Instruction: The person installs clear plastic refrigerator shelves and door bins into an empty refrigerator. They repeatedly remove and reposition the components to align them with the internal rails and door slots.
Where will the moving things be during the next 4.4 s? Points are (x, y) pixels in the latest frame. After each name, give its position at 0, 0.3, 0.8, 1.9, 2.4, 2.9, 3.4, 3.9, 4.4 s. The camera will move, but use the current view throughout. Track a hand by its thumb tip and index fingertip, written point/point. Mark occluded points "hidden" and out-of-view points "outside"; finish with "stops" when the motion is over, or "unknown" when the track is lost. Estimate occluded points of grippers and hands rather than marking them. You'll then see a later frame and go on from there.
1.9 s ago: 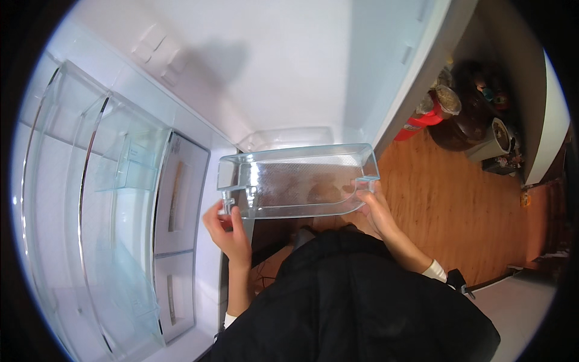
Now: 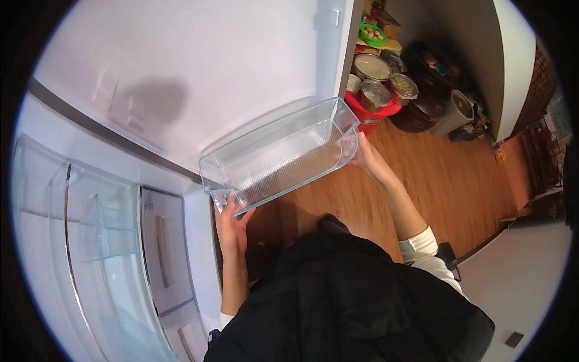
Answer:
clear plastic door bin: (280, 156) (280, 150) (282, 149) (200, 13) outside outside hidden outside hidden
left hand: (230, 204)/(220, 191) (222, 201)/(219, 195) (222, 199)/(218, 197) (29, 139)/(92, 135) (48, 93)/(68, 102) unknown
right hand: (364, 131)/(343, 139) (352, 118)/(336, 126) (350, 117)/(336, 128) outside outside unknown

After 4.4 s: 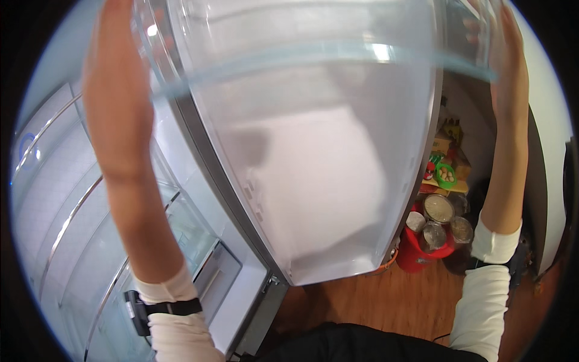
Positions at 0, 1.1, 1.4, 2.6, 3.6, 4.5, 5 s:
clear plastic door bin: (317, 36) outside outside outside (276, 298) (215, 339) (208, 342)

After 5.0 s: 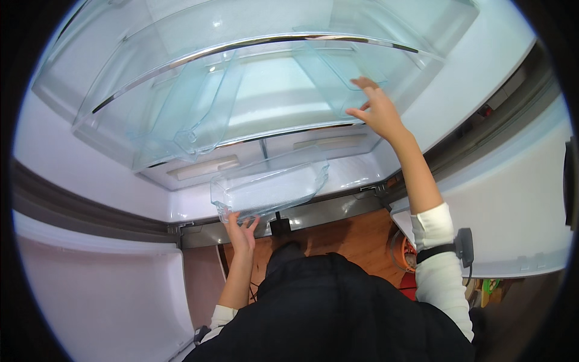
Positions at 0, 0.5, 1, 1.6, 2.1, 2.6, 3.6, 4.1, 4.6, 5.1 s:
clear plastic door bin: (337, 79) (364, 123) (366, 170) (345, 252) (391, 270) (410, 248) (420, 247) (420, 248) (411, 309) (422, 317)
left hand: (238, 213)/(226, 207) (232, 203)/(234, 206) (362, 248)/(337, 202) (286, 259)/(316, 235) (381, 210)/(380, 211) (391, 223)/(384, 214) (402, 208)/(394, 208) (403, 208)/(398, 209) (452, 259)/(444, 259) (404, 286)/(397, 279)
right hand: (354, 108)/(360, 84) (374, 172)/(386, 162) (369, 262)/(372, 253) (428, 264)/(418, 242) (438, 311)/(431, 289) (443, 297)/(438, 281) (455, 298)/(447, 280) (454, 311)/(442, 289) (447, 324)/(436, 294) (435, 343)/(429, 328)

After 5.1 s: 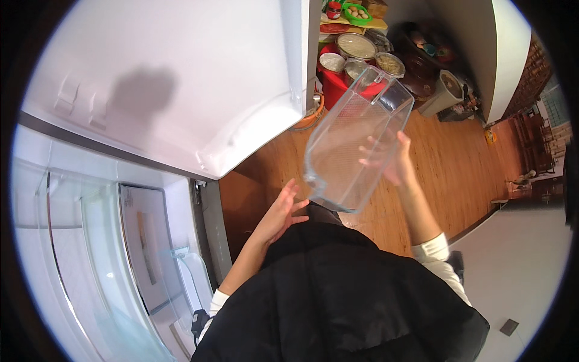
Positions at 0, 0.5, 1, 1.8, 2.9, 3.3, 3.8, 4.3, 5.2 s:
clear plastic door bin: (359, 140) (281, 152) (254, 145) (254, 136) (256, 143) (258, 139) (257, 146) (258, 138) (260, 147)
left hand: (289, 192)/(292, 179) (216, 203)/(226, 183) (185, 194)/(203, 183) (189, 183)/(209, 176) (191, 178)/(208, 176) (193, 184)/(208, 179) (194, 180)/(206, 178) (193, 175)/(209, 173) (199, 175)/(208, 177)
right hand: (402, 131)/(379, 128) (374, 139)/(362, 125) (322, 120)/(319, 104) (327, 102)/(318, 97) (318, 104)/(311, 111) (321, 95)/(312, 100) (321, 109)/(310, 111) (317, 96)/(313, 90) (297, 98)/(307, 93)

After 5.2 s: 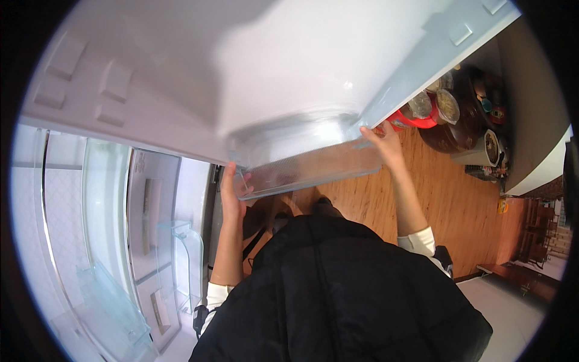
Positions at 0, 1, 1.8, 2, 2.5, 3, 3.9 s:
right hand: (365, 123)/(374, 118) (374, 131)/(373, 122) stops

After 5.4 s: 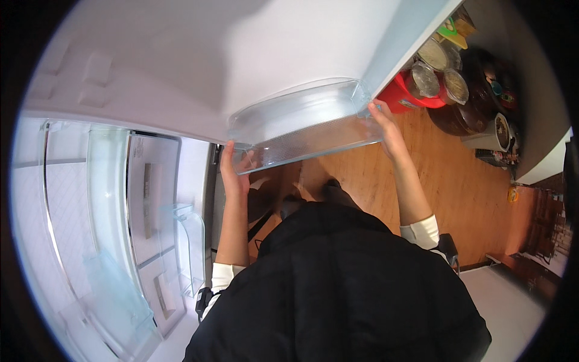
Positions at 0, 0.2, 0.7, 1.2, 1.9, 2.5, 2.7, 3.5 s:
right hand: (372, 104)/(369, 102) (372, 103)/(367, 103) (369, 100)/(366, 101) (370, 102)/(369, 97) (372, 96)/(372, 99) (381, 94)/(385, 100) (378, 94)/(384, 93) (373, 92)/(379, 94)

